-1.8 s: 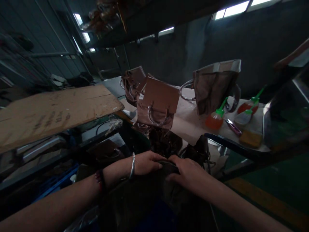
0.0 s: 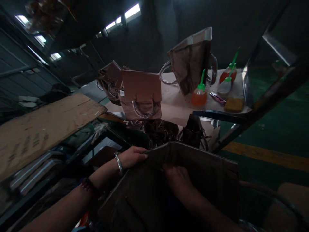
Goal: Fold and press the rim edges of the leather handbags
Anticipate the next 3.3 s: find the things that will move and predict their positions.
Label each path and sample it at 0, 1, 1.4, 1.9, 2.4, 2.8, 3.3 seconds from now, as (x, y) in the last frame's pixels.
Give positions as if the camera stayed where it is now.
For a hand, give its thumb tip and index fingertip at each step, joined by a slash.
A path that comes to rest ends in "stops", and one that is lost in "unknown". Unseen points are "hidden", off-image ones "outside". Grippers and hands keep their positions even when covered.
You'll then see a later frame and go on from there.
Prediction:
brown leather handbag with flap and wrapped handles: (169, 192) (171, 182) (163, 181) (166, 183) (167, 186) (166, 179) (168, 176)
left hand: (153, 158)/(154, 157) (159, 156)/(160, 159) (154, 154)/(156, 158) (152, 155)/(155, 157) (154, 155)/(158, 156) (154, 156)/(158, 156) (156, 151)/(157, 157)
right hand: (168, 172)/(163, 172) (176, 154)/(172, 144) (164, 153)/(168, 155) (172, 156)/(172, 156) (172, 156)/(177, 158) (172, 150)/(175, 154) (169, 149)/(177, 152)

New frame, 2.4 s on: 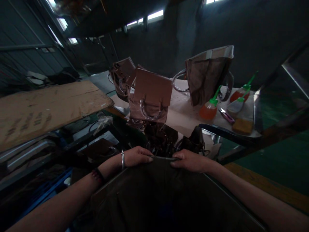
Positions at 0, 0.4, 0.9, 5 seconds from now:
brown leather handbag with flap and wrapped handles: (163, 197) (162, 188) (167, 187) (62, 98)
left hand: (156, 161)/(158, 162) (155, 161)/(158, 162) (157, 157)/(157, 163) (59, 124)/(63, 121)
right hand: (172, 165)/(177, 168) (173, 159)/(176, 164) (171, 157)/(178, 162) (89, 90)/(83, 92)

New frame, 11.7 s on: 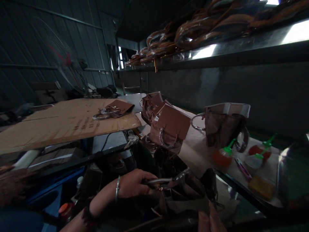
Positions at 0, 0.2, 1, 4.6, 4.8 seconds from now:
dark brown leather handbag with wrapped handles: (174, 203) (174, 205) (172, 201) (182, 170) (179, 171)
left hand: (154, 195)/(162, 188) (152, 202)/(164, 179) (168, 182)/(171, 185) (164, 160)/(173, 161) (163, 164)/(165, 165)

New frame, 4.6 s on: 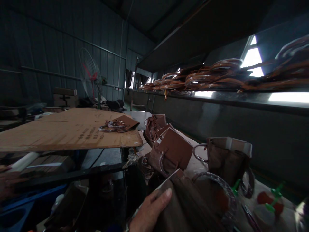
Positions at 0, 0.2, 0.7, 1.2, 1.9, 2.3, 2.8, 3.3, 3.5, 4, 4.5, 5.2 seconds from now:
dark brown leather handbag with wrapped handles: (186, 206) (181, 208) (178, 202) outside outside outside outside outside outside outside outside outside
left hand: (169, 190)/(176, 194) (165, 195)/(166, 197) (156, 193)/(158, 195) outside (159, 231)/outside outside outside outside outside outside (147, 222)/(145, 226) (146, 221)/(143, 225)

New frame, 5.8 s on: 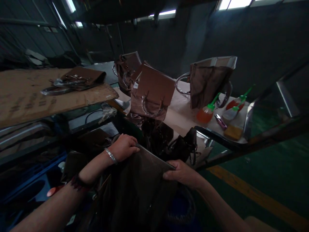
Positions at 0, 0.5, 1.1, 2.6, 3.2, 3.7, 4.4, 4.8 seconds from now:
dark brown leather handbag with wrapped handles: (138, 184) (140, 176) (141, 183) (136, 180) (136, 184) (131, 188) (132, 185) (132, 181)
left hand: (139, 149)/(138, 153) (140, 156)/(139, 162) (148, 180)/(148, 188) (140, 158)/(134, 166) (139, 159)/(134, 164) (139, 155)/(138, 156) (141, 153)/(139, 156) (141, 152)/(139, 155)
right hand: (163, 175)/(162, 175) (163, 173)/(164, 172) (163, 174)/(162, 173) (161, 168)/(160, 174) (162, 168)/(162, 177) (160, 168)/(160, 177) (159, 170)/(161, 179) (159, 170)/(155, 176)

